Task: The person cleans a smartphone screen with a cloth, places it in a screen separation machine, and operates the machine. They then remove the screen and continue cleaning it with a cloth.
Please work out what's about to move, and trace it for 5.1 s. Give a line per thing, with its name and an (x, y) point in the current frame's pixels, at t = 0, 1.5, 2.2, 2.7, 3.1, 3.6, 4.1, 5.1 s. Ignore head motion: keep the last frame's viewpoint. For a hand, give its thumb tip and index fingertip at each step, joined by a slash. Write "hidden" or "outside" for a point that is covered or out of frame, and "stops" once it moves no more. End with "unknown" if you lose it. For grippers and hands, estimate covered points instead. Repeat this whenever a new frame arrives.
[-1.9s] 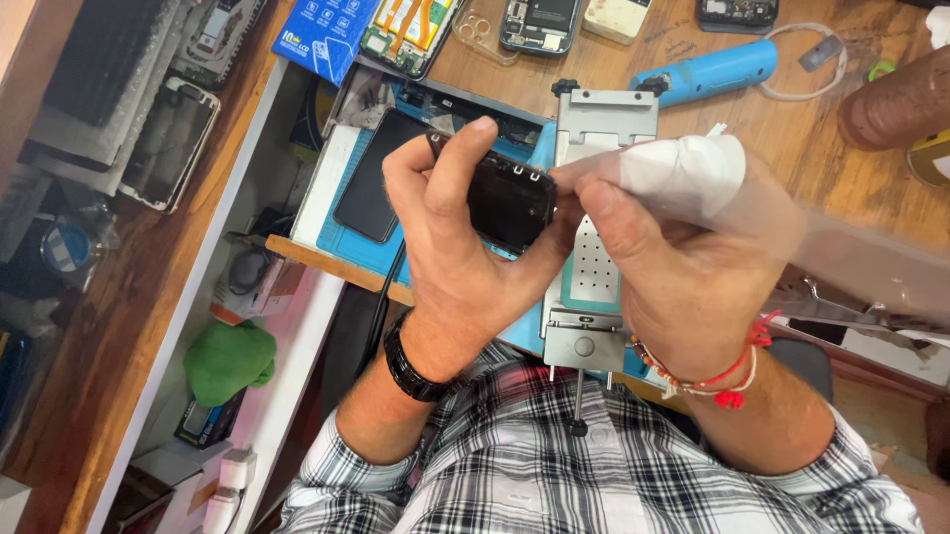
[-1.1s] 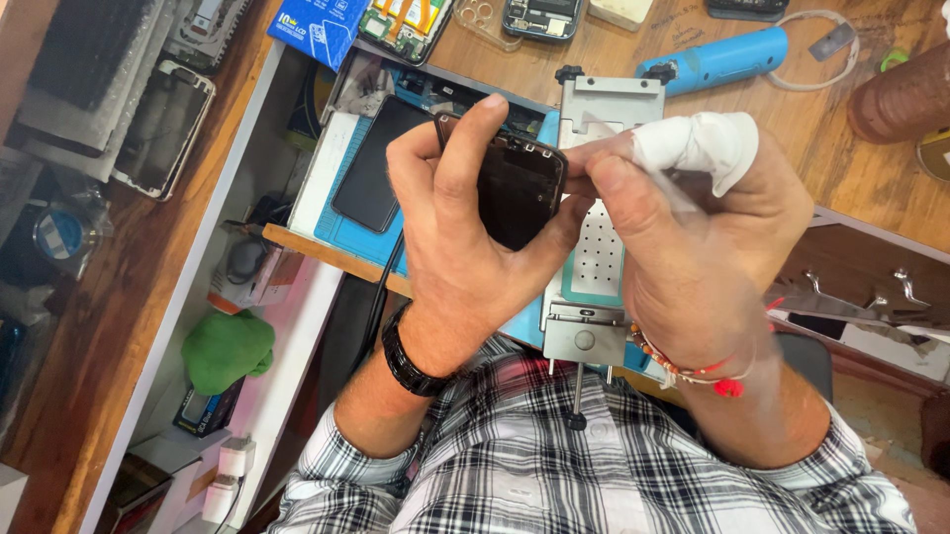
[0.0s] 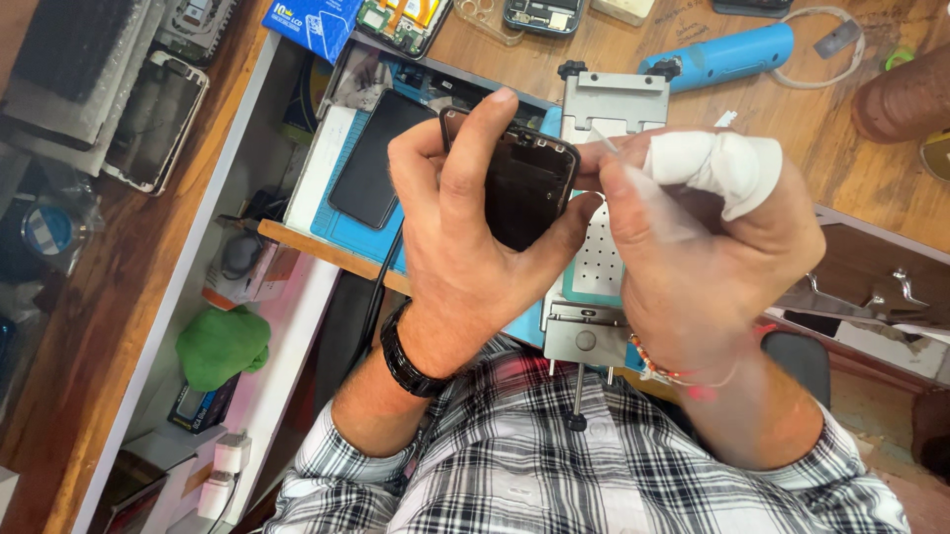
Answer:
smartphone screen: (520, 187) (544, 219) (547, 223) (550, 223) (550, 224) (545, 220) (541, 240) (538, 261)
clear plastic sheet: (705, 297) (502, 440) (500, 442) (497, 438) (495, 437) (489, 435) (493, 447) (506, 467)
white cloth: (715, 168) (581, 446) (579, 447) (576, 446) (572, 443) (566, 439) (583, 451) (583, 480)
left hand: (582, 201)/(488, 111) (632, 267)/(481, 247) (633, 277)/(490, 252) (609, 272)/(487, 247) (613, 269)/(483, 245) (631, 280)/(487, 246) (502, 322)/(439, 147) (562, 295)/(518, 318)
right hand: (613, 165)/(648, 159) (541, 389)/(535, 383) (529, 393)/(544, 375) (535, 382)/(536, 383) (537, 383)/(538, 378) (527, 375)/(532, 379) (518, 378)/(537, 376) (533, 411)/(561, 399)

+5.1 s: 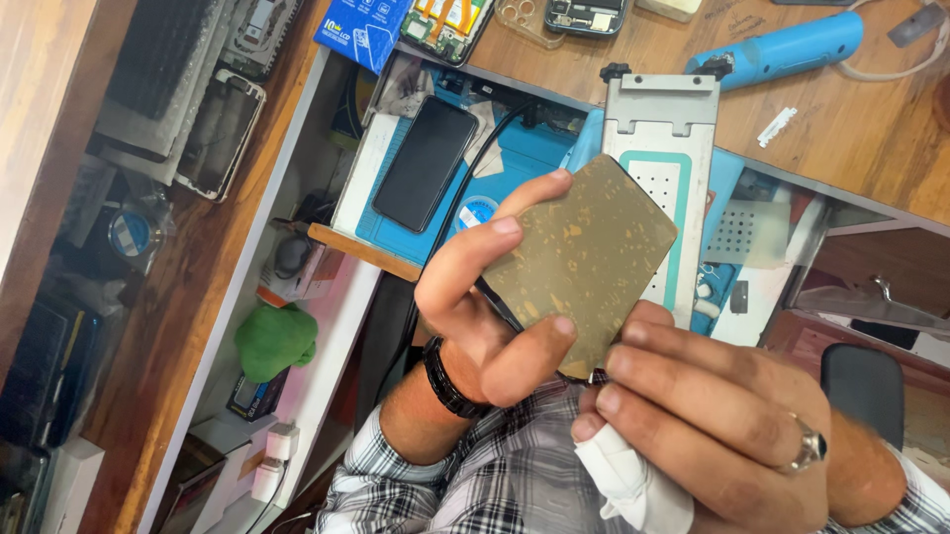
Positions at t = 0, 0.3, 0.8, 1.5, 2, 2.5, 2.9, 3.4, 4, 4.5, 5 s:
smartphone screen: (582, 264) (593, 279) (592, 281) (594, 267) (599, 253) (600, 252) (598, 253) (595, 248) stops
white cloth: (631, 482) (640, 494) (641, 500) (626, 493) (605, 493) (602, 501) (598, 505) (597, 506) (612, 494) stops
left hand: (606, 298)/(564, 320) (642, 314)/(566, 312) (577, 358)/(565, 371) (579, 335)/(558, 390) (666, 312)/(563, 364) (666, 305)/(563, 383) (665, 307)/(552, 389) (665, 308)/(551, 388) (657, 292)/(572, 379) (663, 294)/(574, 380) (666, 297)/(579, 383)
right hand: (578, 412)/(607, 401) (584, 409)/(618, 421) (581, 431)/(607, 415) (570, 414)/(596, 402) (565, 413)/(590, 414) (579, 405)/(591, 423) (578, 405)/(592, 422) (581, 413)/(590, 419) (592, 402)/(600, 403) (593, 416)/(610, 410) (586, 417)/(613, 405)

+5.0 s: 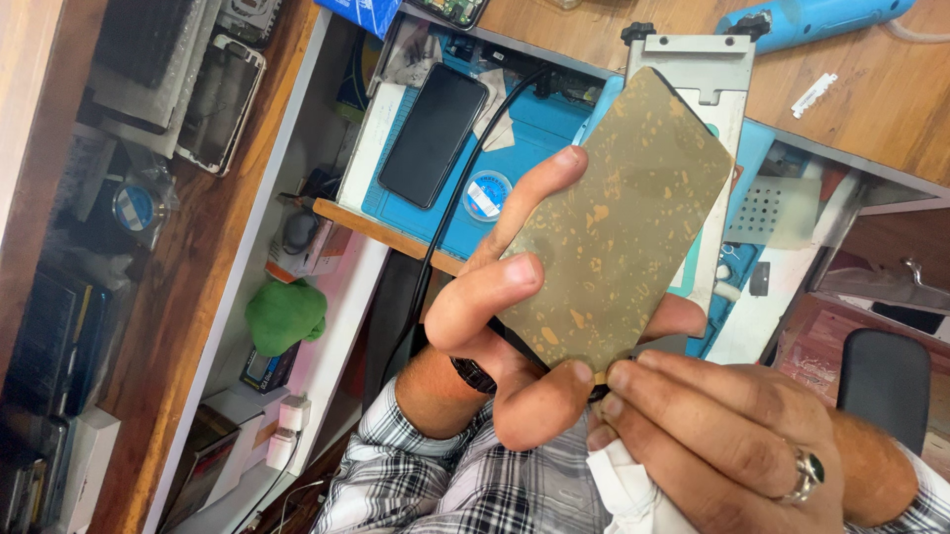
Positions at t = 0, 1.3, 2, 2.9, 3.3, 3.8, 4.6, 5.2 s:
smartphone screen: (616, 227) (613, 220) (607, 205) (697, 185) (676, 193) (663, 190) (666, 200) (670, 196)
clear plastic sheet: (564, 475) (561, 476) (580, 420) hidden hidden hidden hidden hidden
white cloth: (634, 492) (636, 491) (785, 307) (843, 122) (833, 136) (808, 153) (764, 179) (766, 178)
left hand: (693, 286)/(596, 377) (692, 269)/(586, 361) (620, 223)/(615, 203) (774, 140)/(709, 43) (670, 119)/(639, 45) (626, 199)/(629, 131) (631, 206)/(634, 140) (560, 300)/(545, 267)
right hand: (600, 410)/(631, 400) (603, 419)/(628, 406) (636, 315)/(720, 253) (730, 213)/(805, 94) (724, 227)/(802, 116) (706, 218)/(782, 138) (693, 229)/(739, 169) (695, 224)/(748, 165)

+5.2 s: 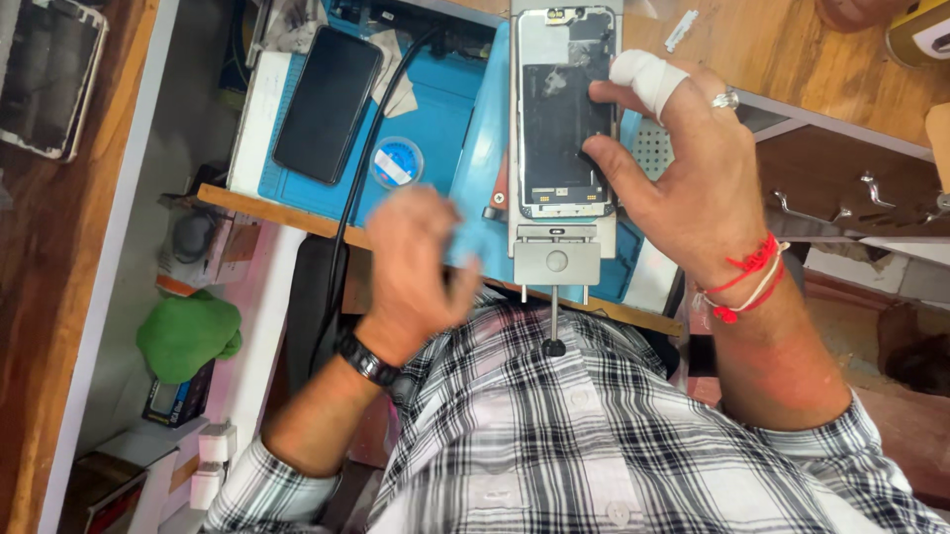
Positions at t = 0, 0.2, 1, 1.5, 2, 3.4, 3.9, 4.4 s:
smartphone screen: (566, 113) (563, 114) (568, 132) (568, 140) (570, 148) (574, 157) stops
left hand: (479, 243)/(459, 210) (532, 297)/(506, 252) (528, 292)/(503, 242) (467, 263)/(433, 264) (478, 268)/(432, 229) (510, 307)/(499, 280) stops
right hand: (594, 141)/(630, 67) (598, 147)/(630, 72) (594, 154)/(634, 89) (607, 156)/(627, 99) (602, 163)/(636, 109) (613, 186)/(648, 129) (618, 181)/(650, 132) (614, 174)/(649, 132)

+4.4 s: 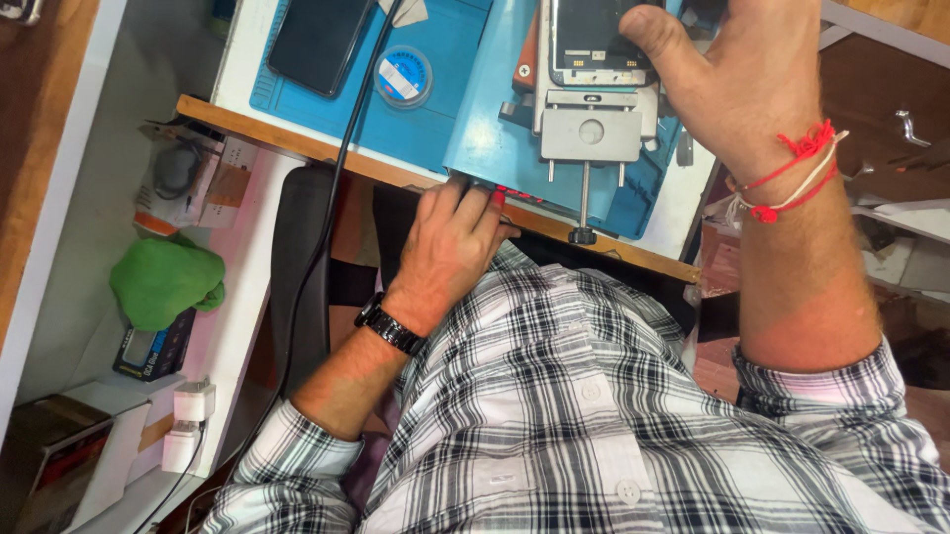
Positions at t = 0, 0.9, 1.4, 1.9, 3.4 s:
left hand: (512, 230)/(497, 199) (511, 227)/(496, 194) (523, 238)/(520, 201) (528, 234)/(519, 203) (550, 258)/(555, 202)
right hand: (643, 42)/outside (648, 36)/(671, 6) (643, 35)/(669, 10) (648, 38)/(672, 16) (652, 37)/(673, 21)

